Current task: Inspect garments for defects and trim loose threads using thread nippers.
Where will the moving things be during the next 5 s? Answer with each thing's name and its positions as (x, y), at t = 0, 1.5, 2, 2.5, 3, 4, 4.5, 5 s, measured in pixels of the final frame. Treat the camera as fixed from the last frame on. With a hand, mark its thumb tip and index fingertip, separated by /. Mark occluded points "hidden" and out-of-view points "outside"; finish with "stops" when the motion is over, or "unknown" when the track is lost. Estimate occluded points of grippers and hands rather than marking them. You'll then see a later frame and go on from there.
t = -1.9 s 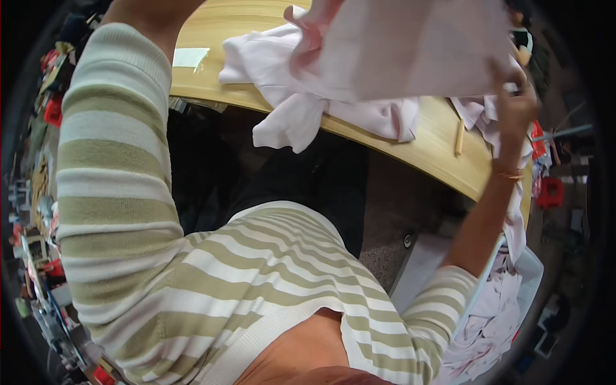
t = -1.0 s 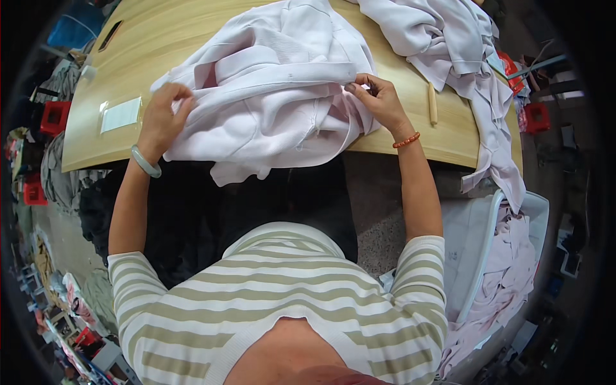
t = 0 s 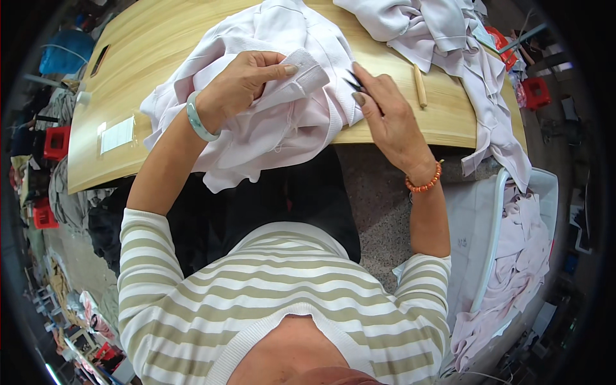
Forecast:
pale pink cardigan: (274, 106) (262, 113) (247, 119) (245, 118) (235, 114) (221, 131) (221, 113) (212, 117)
black thread nippers: (357, 84) (353, 67) (274, 93) (284, 88) (291, 82) (227, 105) (253, 92) (257, 74)
left hand: (295, 68)/(299, 74) (256, 99)/(259, 88) (247, 97)/(256, 94) (248, 97)/(258, 94) (213, 120)/(214, 112) (201, 115)/(214, 108) (188, 132)/(191, 122) (169, 136)/(182, 124)
right hand: (362, 96)/(358, 68) (330, 64)/(330, 62) (275, 105)/(266, 75) (271, 99)/(269, 73) (277, 90)/(277, 79) (229, 112)/(216, 91) (242, 104)/(239, 91) (242, 82)/(243, 69)

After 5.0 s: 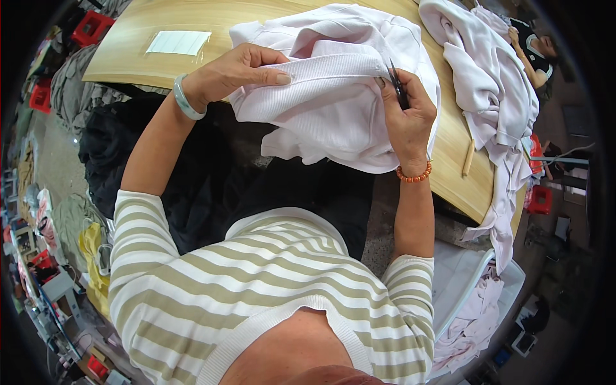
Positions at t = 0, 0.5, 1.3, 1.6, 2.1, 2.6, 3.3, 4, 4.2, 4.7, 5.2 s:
pale pink cardigan: (337, 91) (344, 62) (350, 58) (353, 58) (331, 92) (309, 86) (334, 32) (370, 88) (438, 81) (470, 155) (510, 167)
black thread nippers: (398, 87) (326, 85) (326, 79) (332, 80) (356, 78) (314, 58) (283, 46) (471, 65) hidden hidden hidden
left hand: (288, 79)/(295, 75) (287, 69)/(294, 74) (286, 69)/(299, 72) (286, 68)/(299, 71) (274, 74)/(278, 75) (258, 59)/(264, 63) (263, 51)/(274, 54) (321, 59)/(327, 48) (365, 53)/(378, 31) (445, 58)/(443, 45) unknown
right hand: (382, 83)/(388, 73) (328, 93)/(327, 62) (318, 90)/(317, 63) (322, 87)/(322, 64) (339, 80)/(339, 67) (324, 67)/(326, 37) (310, 64)/(302, 39) (442, 45)/(441, 41) unknown

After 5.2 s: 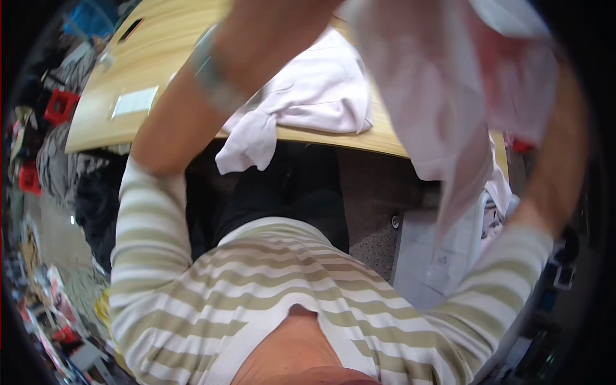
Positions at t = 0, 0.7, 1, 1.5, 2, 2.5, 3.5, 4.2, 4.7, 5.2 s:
pale pink cardigan: (448, 87) (389, 10) stops
pale pink cardigan: (308, 91) (287, 90) (298, 95) (288, 109) (287, 96) (271, 109) (272, 98) (271, 98) (274, 79) (269, 77)
wooden-handled awl: (417, 107) (417, 107) (417, 107) (425, 107) (313, 162) (447, 121) (376, 110) (351, 106) (358, 119) (347, 110)
left hand: outside (245, 118)/(242, 103) (249, 100)/(247, 120) (230, 139)/(235, 121) (210, 90)/(221, 68) (170, 112)/(179, 114) (345, 94)/(345, 99) (344, 97)/(346, 98) (352, 110)/(354, 108) (346, 99)/(355, 103)
right hand: (567, 106)/(555, 88) (414, 102)/(413, 98) (449, 125)/(454, 123) (417, 116)/(420, 115) (322, 158)/(329, 150) (440, 110)/(440, 96) (370, 118)/(375, 108) (348, 124)/(356, 114) (354, 128)/(356, 120) (356, 117)/(348, 126)

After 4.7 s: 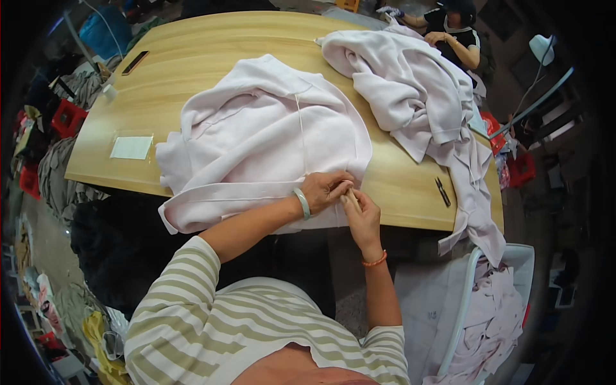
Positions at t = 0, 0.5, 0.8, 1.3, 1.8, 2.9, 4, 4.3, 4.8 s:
pale pink cardigan: (269, 140) (263, 137) (265, 140) (273, 155) (278, 166) (282, 150) (295, 149) (287, 147) (269, 157)
wooden-handled awl: (352, 199) (344, 191) (347, 192) (371, 204) (375, 176) (306, 193) (302, 191) (294, 187) (311, 176)
left hand: (346, 182)/(348, 178) (341, 172)/(349, 175) (343, 178)/(348, 181) (344, 175)/(350, 181) (303, 183)/(304, 183) (293, 175)/(300, 173) (300, 175)/(307, 173) (293, 172)/(299, 171) (297, 181)/(302, 179)
right hand: (346, 200)/(349, 192) (349, 189)/(341, 198) (344, 195)/(351, 193) (358, 208)/(361, 204) (362, 183)/(362, 182) (312, 190)/(304, 200) (307, 192)/(300, 204) (299, 194)/(305, 199) (317, 186)/(318, 170)

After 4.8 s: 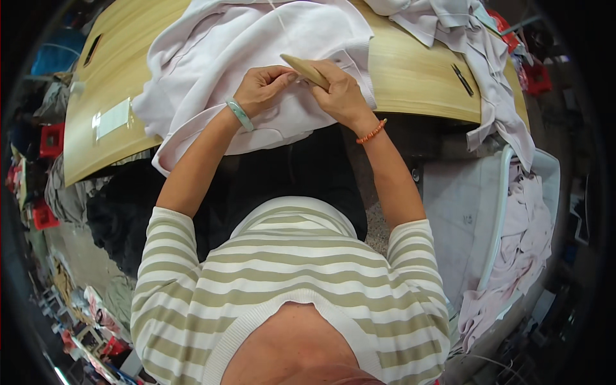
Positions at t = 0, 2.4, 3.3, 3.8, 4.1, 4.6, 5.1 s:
pale pink cardigan: (250, 63) (228, 65) (226, 70) (225, 71) (226, 70) (245, 84) (237, 85)
wooden-handled awl: (306, 71) (278, 107) (284, 106) (287, 108) (283, 113) (284, 73) (267, 91)
left hand: (289, 79)/(296, 77) (270, 92)/(278, 91) (272, 90)/(280, 89) (272, 93)/(281, 91) (265, 91)/(274, 92) (239, 120)/(242, 118) (210, 136)/(215, 135)
right hand: (314, 79)/(311, 61) (275, 106)/(275, 116) (281, 105)/(281, 116) (281, 110)/(286, 112) (286, 109)/(285, 125) (283, 84)/(285, 78) (273, 105)/(270, 88)

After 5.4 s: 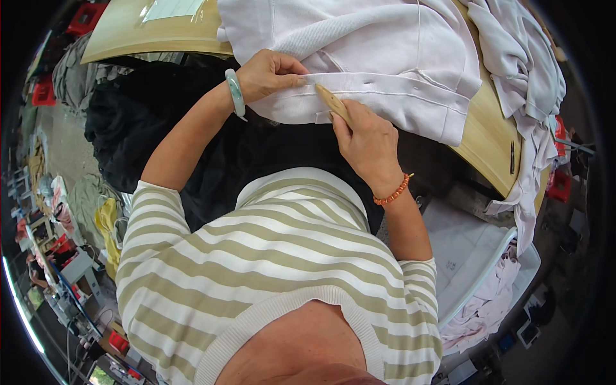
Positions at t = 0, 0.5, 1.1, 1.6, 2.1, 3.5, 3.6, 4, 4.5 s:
pale pink cardigan: (351, 53) (359, 55) (368, 46) (383, 39) (367, 36) (356, 40) (355, 43) (354, 42) (366, 48)
wooden-handled awl: (333, 103) (321, 99) (314, 91) (312, 93) (313, 86) (323, 90) (308, 89) (287, 83) (280, 83)
left hand: (305, 83)/(309, 80) (303, 82)/(310, 79) (304, 77)/(312, 73) (297, 69)/(305, 66) (303, 68)/(311, 65) (266, 61)/(279, 65) (263, 60)/(280, 66) (263, 62)/(279, 59) (263, 71)/(278, 57)
right hand: (338, 118)/(344, 109) (324, 114)/(336, 111) (313, 94)/(304, 103) (315, 92)/(305, 107) (320, 94)/(310, 109) (332, 106)/(330, 87) (320, 104)/(321, 88) (296, 98)/(305, 92) (278, 82)/(279, 113)

